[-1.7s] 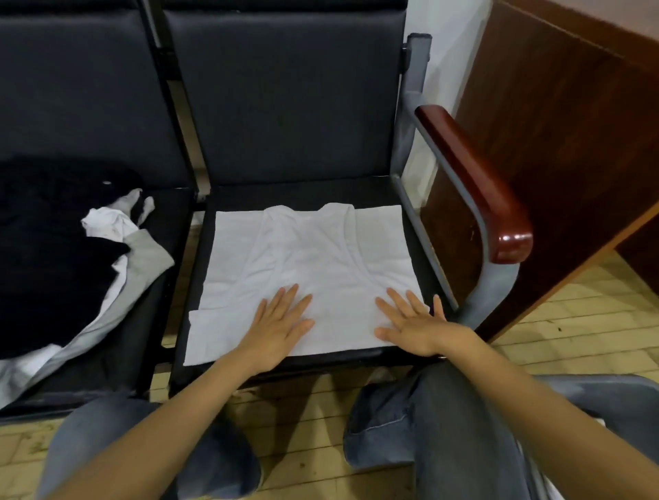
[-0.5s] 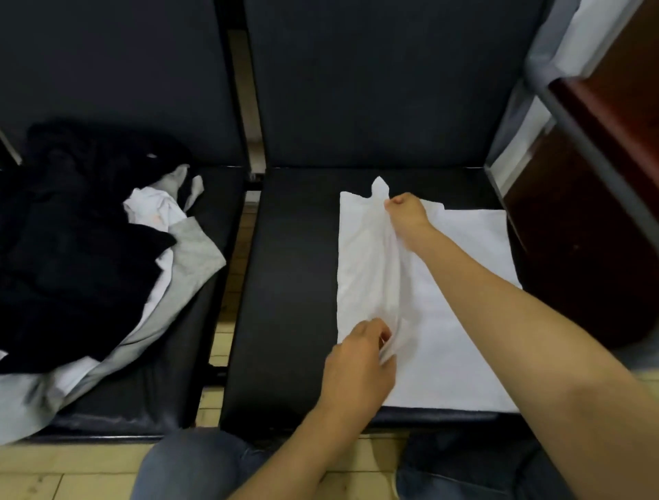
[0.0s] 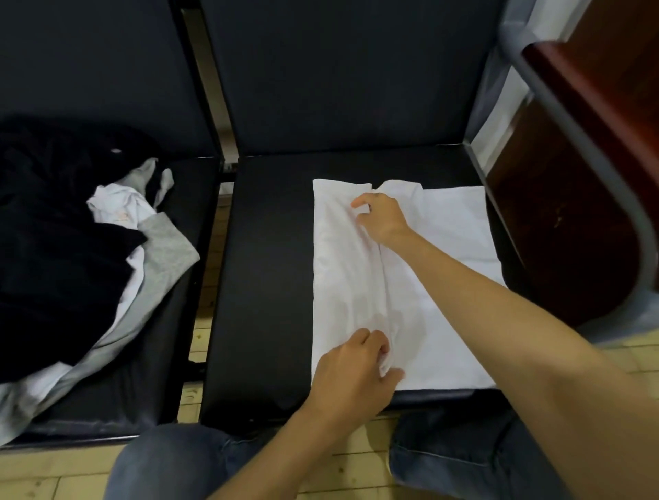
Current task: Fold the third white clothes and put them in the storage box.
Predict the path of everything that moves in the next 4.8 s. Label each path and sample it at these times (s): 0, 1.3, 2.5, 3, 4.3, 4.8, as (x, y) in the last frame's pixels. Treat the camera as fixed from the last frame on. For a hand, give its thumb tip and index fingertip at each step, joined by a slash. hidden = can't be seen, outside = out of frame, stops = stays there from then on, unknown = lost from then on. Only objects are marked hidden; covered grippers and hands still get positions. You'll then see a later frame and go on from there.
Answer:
white tank top: (402, 289) (395, 287) (389, 318) (408, 415) (372, 348) (376, 356)
left hand: (403, 355)/(389, 341) (431, 351)/(423, 361) (347, 394)/(344, 355) (337, 441)/(347, 425) (298, 293)/(283, 268) (343, 319)/(323, 293)
right hand: (363, 214)/(353, 203) (420, 190)/(421, 191) (427, 405)/(416, 365) (469, 434)/(456, 420) (403, 279)/(410, 250) (384, 295)/(367, 270)

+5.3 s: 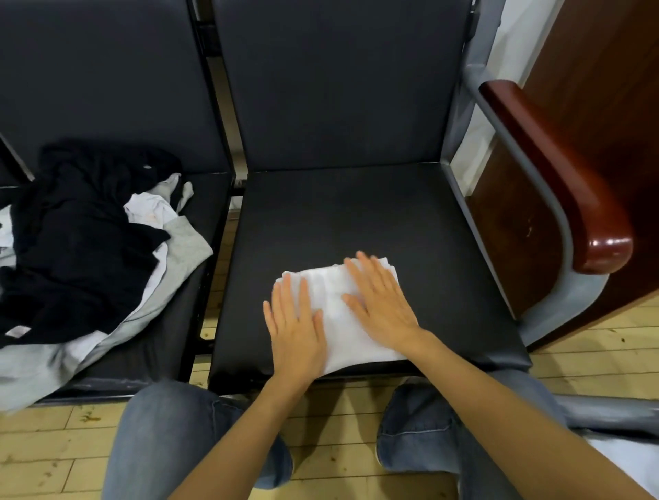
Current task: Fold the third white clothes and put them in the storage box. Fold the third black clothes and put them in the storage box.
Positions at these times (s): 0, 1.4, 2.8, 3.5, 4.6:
white tank top: (338, 315) outside (630, 467) stops
black tank top: (84, 235) (84, 235) (84, 235) (84, 235) (84, 221)
left hand: (317, 308)/(298, 283) outside (576, 355)/(571, 341) (153, 277)/(152, 262) (103, 230)/(104, 226)
right hand: (345, 291)/(355, 253) outside outside (210, 251)/(205, 217) (136, 183)/(144, 191)

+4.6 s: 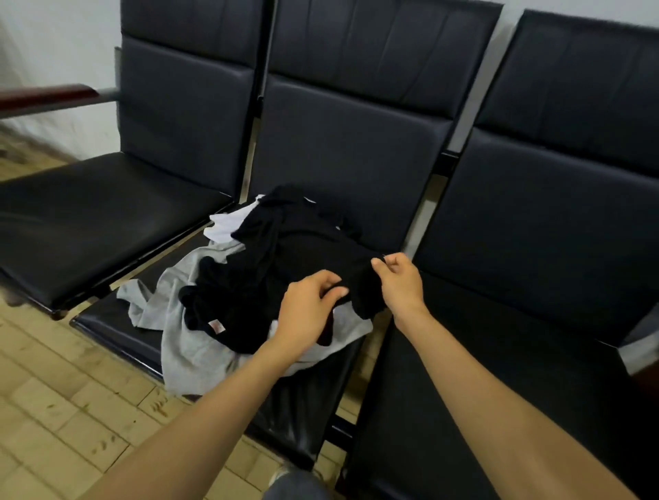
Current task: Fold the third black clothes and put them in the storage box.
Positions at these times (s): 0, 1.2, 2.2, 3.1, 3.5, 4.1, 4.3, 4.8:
black tank top: (299, 258) (534, 458) outside (545, 384) (559, 423) (575, 442) (587, 444) (555, 436)
left hand: (344, 287)/(342, 283) (422, 414)/(417, 401) (485, 388)/(500, 389) (482, 402)/(474, 382) (497, 473)/(494, 464) (490, 376)/(486, 374) (486, 321)/(487, 314) (439, 440)/(438, 420)
right hand: (375, 257)/(377, 266) (523, 468)/(519, 438) outside (533, 434)/(533, 403) outside (494, 474)/(494, 467) (533, 486)/(525, 482) outside/(508, 470)

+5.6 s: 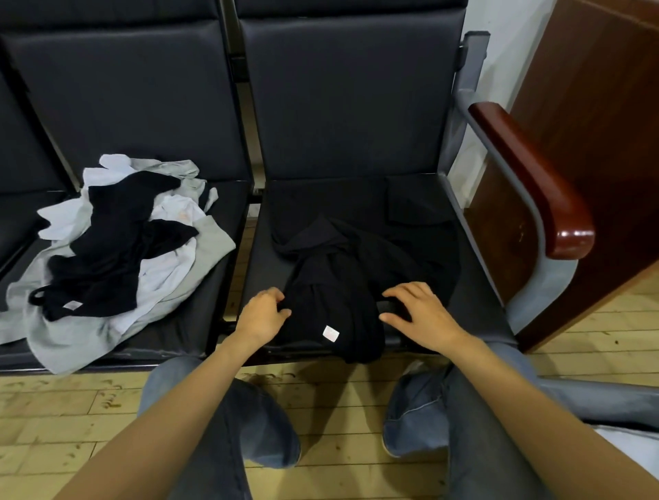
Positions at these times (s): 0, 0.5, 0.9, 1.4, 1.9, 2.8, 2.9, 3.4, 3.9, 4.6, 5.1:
black tank top: (360, 263) (357, 273) (354, 271) (360, 269) (354, 257) (354, 254) (354, 248) (355, 236) (355, 239) (358, 246) (362, 254)
left hand: (290, 310)/(282, 295) (307, 286)/(306, 291) (303, 240)/(292, 236) (300, 231)/(295, 214) (319, 224)/(312, 211) (329, 275)/(322, 252) (329, 266)/(322, 244) (329, 263)/(325, 252) (329, 297)/(322, 306) (321, 361)/(322, 334) (318, 330)/(322, 326)
right hand: (382, 313)/(382, 294) (388, 292)/(394, 294) (393, 247)/(396, 240) (393, 206)/(394, 205) (385, 217)/(391, 204) (369, 265)/(375, 252) (371, 261)/(376, 243) (377, 246)/(380, 240) (395, 302)/(403, 284) (412, 334)/(411, 303) (432, 321)/(423, 314)

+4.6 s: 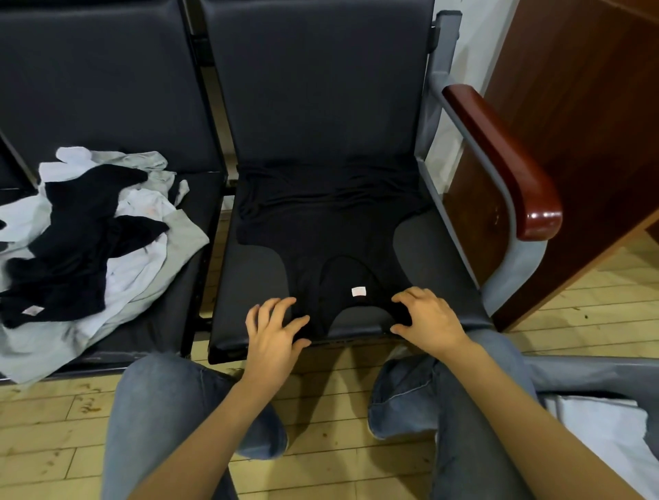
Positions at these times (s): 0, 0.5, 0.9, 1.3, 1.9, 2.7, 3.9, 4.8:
black tank top: (335, 235) (337, 243) (339, 291) (351, 375) (334, 247) (335, 248) (335, 244) (341, 238)
left hand: (302, 353)/(301, 326) (294, 323)/(299, 318) (254, 300)/(270, 286) (209, 326)/(235, 300) (256, 143)/(258, 142) (276, 209)/(265, 201) (231, 279)/(217, 265) (249, 268)/(244, 250)
right hand: (390, 322)/(389, 290) (409, 308)/(401, 301) (458, 279)/(436, 265) (509, 294)/(475, 269) (389, 126)/(379, 127) (379, 197)/(381, 193) (439, 258)/(450, 259) (287, 244)/(285, 229)

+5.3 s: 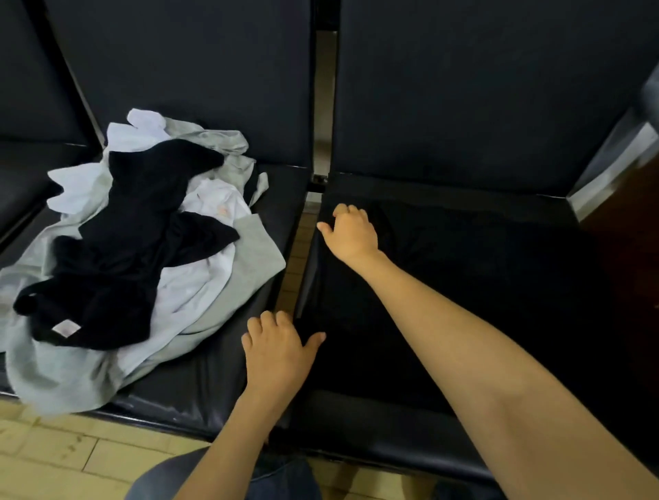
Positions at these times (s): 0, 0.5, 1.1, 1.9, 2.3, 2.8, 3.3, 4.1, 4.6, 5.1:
black tank top: (443, 304) (483, 303) (482, 314) (480, 315) (485, 317) (450, 309) (447, 305) (456, 319) (478, 455) (421, 365)
left hand: (321, 324)/(289, 313) (387, 320)/(374, 306) (468, 384)/(460, 351) (635, 466)/(612, 424) (620, 412)/(609, 412) (466, 398)/(444, 373) (485, 419)/(463, 376) (359, 416)/(387, 407) (408, 457)/(466, 453) (365, 293)/(366, 276)
right hand: (320, 219)/(337, 209) (384, 186)/(384, 187) (442, 218)/(435, 209) (570, 262)/(565, 248) (575, 252)/(573, 236) (442, 231)/(446, 213) (475, 329)/(472, 295) (512, 414)/(483, 379) outside/(553, 475) (477, 313)/(459, 294)

